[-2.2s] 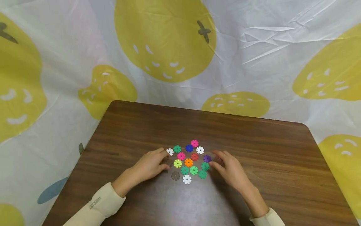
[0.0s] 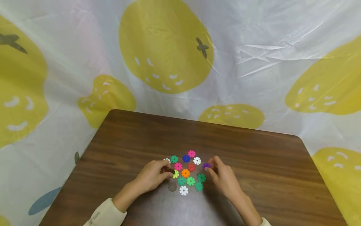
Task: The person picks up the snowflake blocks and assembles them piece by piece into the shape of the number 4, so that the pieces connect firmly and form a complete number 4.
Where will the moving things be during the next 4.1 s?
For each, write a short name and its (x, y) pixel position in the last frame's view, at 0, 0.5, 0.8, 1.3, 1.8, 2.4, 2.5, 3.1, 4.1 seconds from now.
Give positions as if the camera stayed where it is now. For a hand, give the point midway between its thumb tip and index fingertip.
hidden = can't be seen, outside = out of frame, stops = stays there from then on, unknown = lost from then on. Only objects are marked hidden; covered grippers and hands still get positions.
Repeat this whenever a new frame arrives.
purple snowflake block: (207, 167) (202, 164) (201, 163) (197, 161) (193, 159) (190, 160) stops
brown snowflake block: (169, 169) (172, 166) (175, 164) (180, 162) (183, 162) stops
left hand: (175, 169) (179, 166) (182, 164) (184, 162) (187, 161) stops
right hand: (207, 163) (203, 160) (202, 159) (198, 157) (195, 155) (193, 156) stops

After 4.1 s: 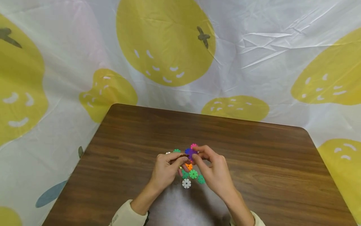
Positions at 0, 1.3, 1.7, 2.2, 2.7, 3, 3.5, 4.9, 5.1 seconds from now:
purple snowflake block: (191, 154) (184, 157) (183, 156) (181, 155) (181, 155) (181, 156) (182, 155) (183, 156) (184, 157)
dark green snowflake block: (203, 171) (203, 171) (203, 171) (203, 171) (203, 171) (203, 171) (205, 172) (200, 164) (200, 161)
left hand: (191, 155) (185, 156) (184, 155) (182, 154) (182, 155) (182, 155) (183, 154) (184, 155) (185, 156)
right hand: (194, 151) (196, 153) (202, 156) (202, 159) (203, 162) (203, 166) (204, 169) (201, 159) (201, 156)

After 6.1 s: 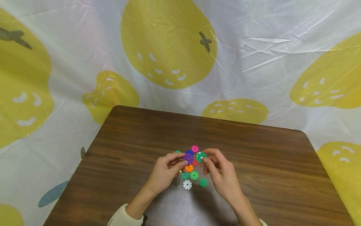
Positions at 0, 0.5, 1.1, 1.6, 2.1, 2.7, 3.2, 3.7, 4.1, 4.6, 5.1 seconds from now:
dark green snowflake block: (201, 158) (199, 157) (197, 157) (196, 157) (197, 157) (196, 157) (195, 157) (193, 159) stops
right hand: (203, 154) (202, 155) (200, 155) (199, 155) (200, 154) (199, 154) (199, 156) (202, 157) (208, 161) (208, 173) (204, 178)

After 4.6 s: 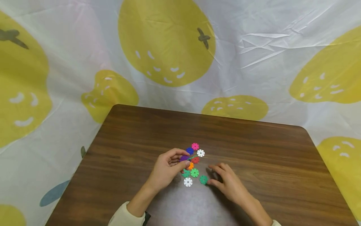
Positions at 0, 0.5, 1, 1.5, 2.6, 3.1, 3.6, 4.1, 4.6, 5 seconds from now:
dark green snowflake block: (204, 180) (204, 180) (205, 180) (208, 169) (210, 156) (208, 155) (205, 157) (202, 157) (200, 157) (196, 157)
right hand: (208, 170) (205, 176) (206, 176) (210, 165) (211, 151) (209, 151) (206, 152) (204, 153) (202, 153) (209, 151)

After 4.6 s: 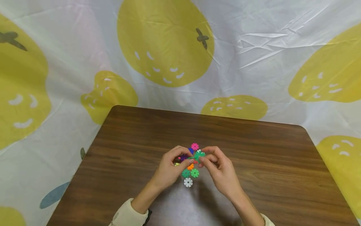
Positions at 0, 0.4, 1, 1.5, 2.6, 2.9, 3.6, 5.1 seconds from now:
light green snowflake block: (195, 173) (195, 173) (195, 173) (195, 173) (195, 173) (196, 175) (206, 158) (205, 158)
right hand: (201, 153) (208, 151) (216, 153) (209, 164) (195, 169) (198, 171) (209, 156) (209, 157)

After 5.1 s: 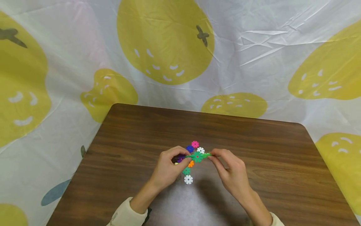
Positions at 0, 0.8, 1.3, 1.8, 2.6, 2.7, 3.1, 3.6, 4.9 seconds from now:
dark green snowflake block: (189, 156) (189, 155) (186, 158) (184, 159) (181, 158) stops
dark green snowflake block: (197, 157) (197, 155) (194, 158) (192, 158) (189, 157) stops
light green snowflake block: (205, 155) (204, 153) (201, 157) (200, 157) (197, 156) stops
white snowflake block: (188, 180) (188, 180) (188, 180) (188, 180) (188, 180) (188, 180) (188, 180) (188, 180) (209, 160)
right hand: (209, 154) (207, 152) (205, 155) (211, 150) (211, 156) (209, 158) (199, 169) (190, 177) (210, 156)

